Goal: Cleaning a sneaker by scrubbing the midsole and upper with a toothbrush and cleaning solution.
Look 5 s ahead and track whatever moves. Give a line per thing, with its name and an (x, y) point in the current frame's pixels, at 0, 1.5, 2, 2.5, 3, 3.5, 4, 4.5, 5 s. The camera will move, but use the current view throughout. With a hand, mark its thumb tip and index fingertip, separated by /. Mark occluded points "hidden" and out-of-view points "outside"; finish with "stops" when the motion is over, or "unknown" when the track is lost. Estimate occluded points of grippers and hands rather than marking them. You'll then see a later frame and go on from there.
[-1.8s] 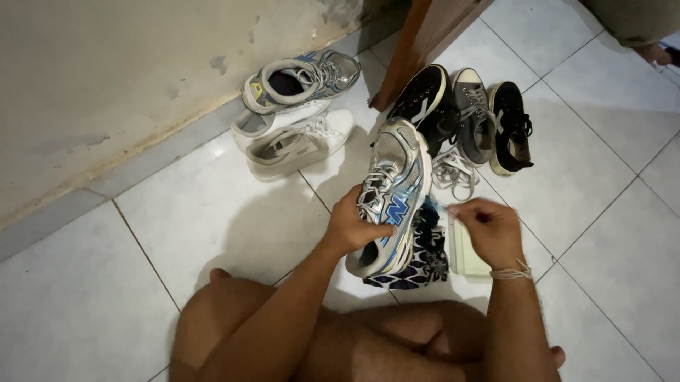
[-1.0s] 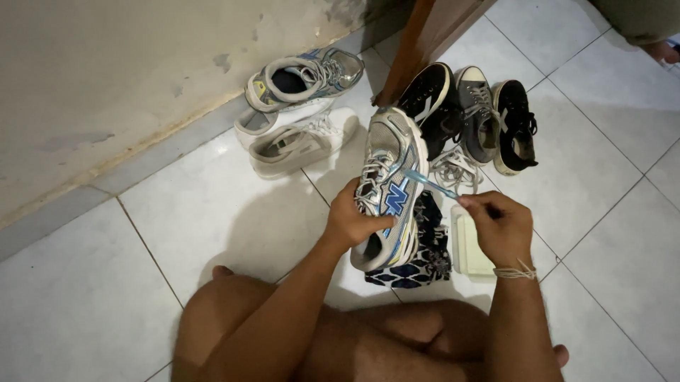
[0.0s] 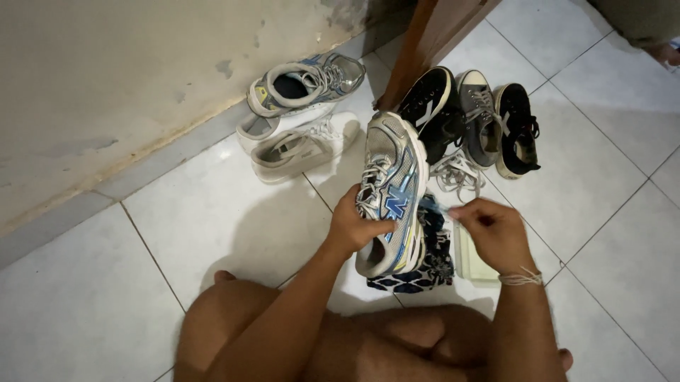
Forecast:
silver and blue New Balance sneaker: (393, 195) (399, 193) (396, 193) (397, 184) (405, 188) (419, 189) (440, 207) (441, 196) (410, 211)
blue toothbrush: (457, 215) (439, 218) (440, 216) (450, 200) (463, 200) (471, 165) (512, 170) (547, 178) (476, 170)
left hand: (396, 227)/(378, 196) (394, 225)/(381, 193) (398, 225)/(374, 186) (395, 227)/(371, 175) (397, 232)/(383, 181) (405, 244)/(387, 185) (402, 250)/(410, 190) (383, 217)/(375, 200) (367, 218)/(359, 223)
right hand: (455, 214)/(455, 215) (454, 223)/(456, 226) (452, 221)/(453, 223) (468, 210)/(472, 210) (480, 204)/(485, 209) (421, 209)/(459, 184) (472, 196)/(487, 197) (501, 188)/(508, 188) (489, 172)/(468, 196)

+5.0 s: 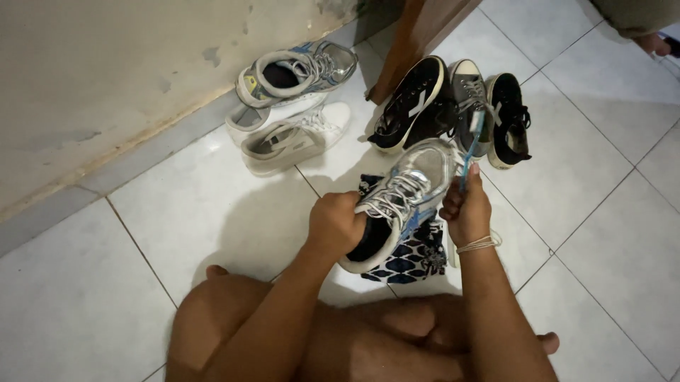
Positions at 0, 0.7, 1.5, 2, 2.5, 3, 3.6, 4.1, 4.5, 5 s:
silver and blue New Balance sneaker: (402, 203) (346, 206) (353, 203) (391, 154) (410, 152) (420, 173) (420, 173) (373, 165) (371, 171) (366, 164)
left hand: (359, 210)/(351, 215) (334, 209)/(329, 213) (336, 213)/(333, 210) (358, 186)/(355, 151) (373, 192)/(357, 155) (387, 254)/(371, 142) (387, 245)/(380, 161) (376, 215)/(369, 174) (326, 208)/(349, 196) (309, 209)/(331, 178)
right hand: (480, 163)/(460, 187) (416, 249)/(413, 246) (358, 238)/(370, 200) (386, 193)/(408, 170) (399, 206)/(435, 173) (432, 215)/(462, 185) (425, 219)/(457, 186) (451, 210)/(442, 162) (406, 213)/(408, 207) (415, 215)/(416, 212)

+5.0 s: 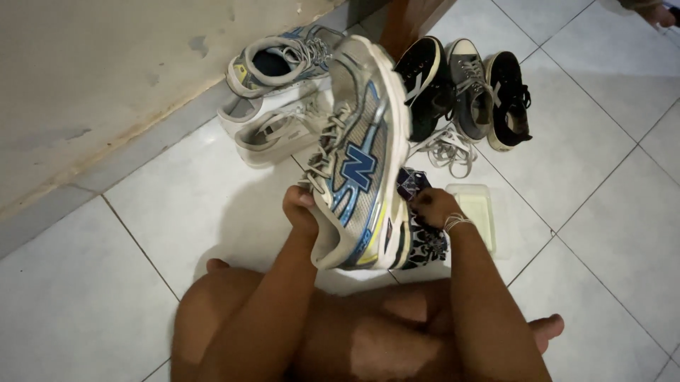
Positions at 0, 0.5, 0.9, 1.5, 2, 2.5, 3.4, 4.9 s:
silver and blue New Balance sneaker: (361, 157) (362, 155) (359, 157) (366, 175) (392, 149) (394, 145) (394, 143) (374, 135)
blue toothbrush: hidden hidden (433, 168) (439, 173) (428, 176) (435, 173) (436, 173) (507, 213)
left hand: (304, 204)/(326, 172) (305, 202)/(332, 161) (308, 202)/(333, 163) (313, 197)/(317, 203) (355, 182)/(362, 175) (391, 215)/(369, 168) (402, 211)/(377, 171) (377, 204)/(362, 161)
right hand: (414, 208)/(416, 204) (399, 212)/(410, 211) (430, 176)/(430, 177) (450, 185)/(423, 181) (403, 210)/(424, 167) (384, 210)/(419, 170) (450, 197)/(429, 173) (546, 198)/(545, 193)

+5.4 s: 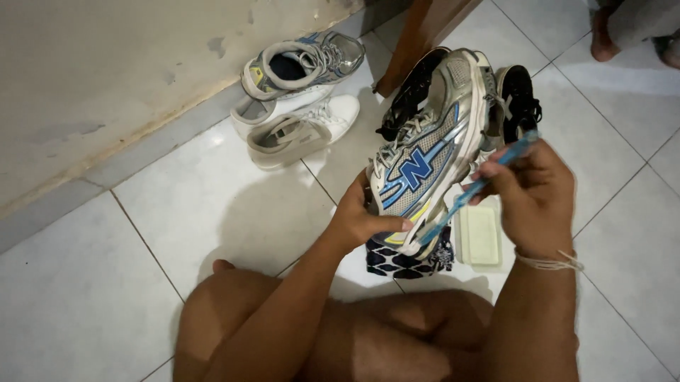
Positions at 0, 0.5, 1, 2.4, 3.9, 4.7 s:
silver and blue New Balance sneaker: (427, 157) (425, 153) (418, 152) (412, 152) (419, 152) (421, 152)
blue toothbrush: (480, 185) (491, 196) (480, 196) (474, 199) (485, 195) (489, 201)
left hand: (404, 226)/(394, 173) (399, 223)/(391, 173) (396, 219)/(386, 169) (387, 223)/(383, 170) (373, 227)/(380, 169) (377, 228)/(385, 173)
right hand: (487, 169)/(495, 159) (511, 182)/(514, 188) (505, 182)/(508, 181) (494, 185)/(500, 185) (527, 180)/(530, 189) (522, 188)/(527, 190)

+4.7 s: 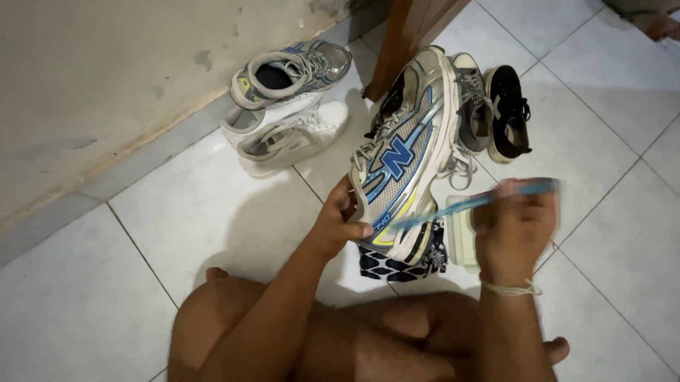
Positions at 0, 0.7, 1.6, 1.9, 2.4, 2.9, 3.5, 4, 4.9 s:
blue toothbrush: (475, 202) (501, 194) (488, 195) (494, 193) (495, 192) (521, 196) (473, 196) (510, 187) (486, 193)
left hand: (367, 233)/(373, 179) (371, 234)/(375, 175) (367, 237)/(366, 175) (368, 237)/(370, 178) (366, 234)/(367, 173) (367, 232)/(369, 171) (367, 230)/(370, 168) (364, 229)/(364, 167) (365, 230)/(364, 167)
right hand: (507, 187)/(512, 189) (538, 169)/(545, 179) (520, 170)/(525, 176) (529, 174)/(532, 178) (529, 177)/(534, 182) (571, 184)/(580, 198) (502, 181)/(505, 180) (556, 170)/(559, 182) (522, 180)/(528, 184)

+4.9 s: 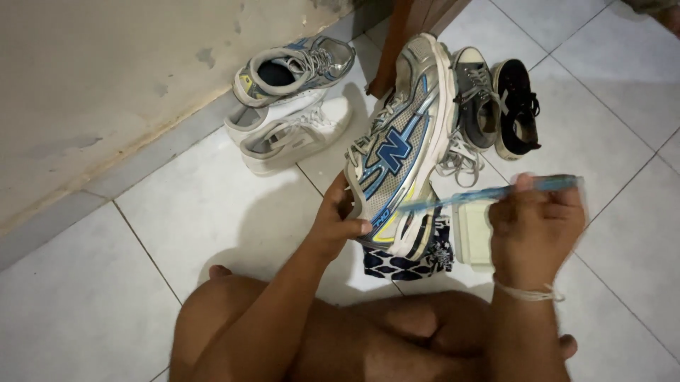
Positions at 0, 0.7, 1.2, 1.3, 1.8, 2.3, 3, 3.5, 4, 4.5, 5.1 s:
silver and blue New Balance sneaker: (404, 149) (406, 149) (414, 155) (413, 156) (405, 151) (403, 152) (406, 154) (412, 159) (414, 160) (412, 161) (405, 157)
blue toothbrush: (489, 194) (504, 191) (475, 206) (506, 193) (484, 200) (467, 205) (511, 186) (516, 194) (505, 191) (475, 190) (504, 187)
left hand: (366, 231)/(365, 167) (368, 230)/(369, 169) (374, 235)/(379, 173) (372, 235)/(375, 173) (365, 232)/(365, 169) (363, 230)/(365, 170) (367, 231)/(368, 170) (373, 235)/(377, 175) (372, 236)/(373, 174) (370, 236)/(371, 174) (367, 234)/(366, 174)
right hand: (525, 182)/(532, 185) (545, 176)/(553, 192) (500, 189)/(508, 194) (549, 176)/(553, 189) (513, 187)/(520, 189) (495, 190)/(503, 195) (562, 175)/(560, 189) (562, 183)/(565, 200) (546, 192)/(549, 190) (513, 174)/(514, 182) (547, 179)/(553, 194)

